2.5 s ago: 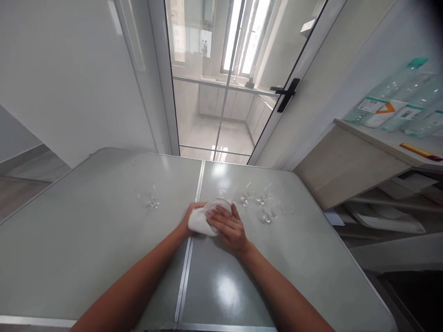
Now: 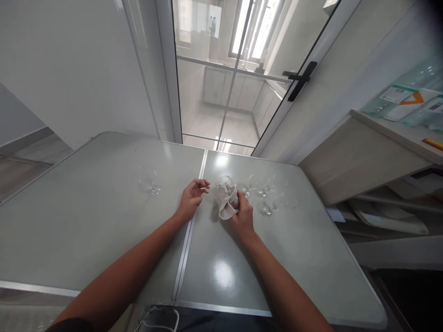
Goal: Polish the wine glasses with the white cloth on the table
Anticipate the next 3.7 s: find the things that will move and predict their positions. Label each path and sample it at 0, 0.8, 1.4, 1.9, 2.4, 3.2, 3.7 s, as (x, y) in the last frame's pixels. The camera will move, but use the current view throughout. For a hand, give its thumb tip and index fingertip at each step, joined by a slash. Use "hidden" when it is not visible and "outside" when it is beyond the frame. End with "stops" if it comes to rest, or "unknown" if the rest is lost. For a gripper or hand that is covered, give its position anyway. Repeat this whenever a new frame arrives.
clear wine glass: (226, 192) (229, 195) (215, 202) (215, 201) (214, 192) (213, 199) (213, 197)
white cloth: (227, 203) (230, 203) (216, 217) (220, 214) (243, 196) (236, 199) (219, 224)
left hand: (202, 199)/(204, 186) (185, 178)/(208, 173) (211, 199)/(216, 187) (208, 199)/(213, 186) (207, 198)/(204, 179) (215, 211)/(215, 188) (215, 205)/(212, 183)
right hand: (230, 204)/(231, 193) (228, 203)/(233, 194) (221, 205)/(212, 205) (221, 210)/(218, 214) (240, 195)/(237, 191) (233, 204)/(233, 202) (225, 224)/(211, 206)

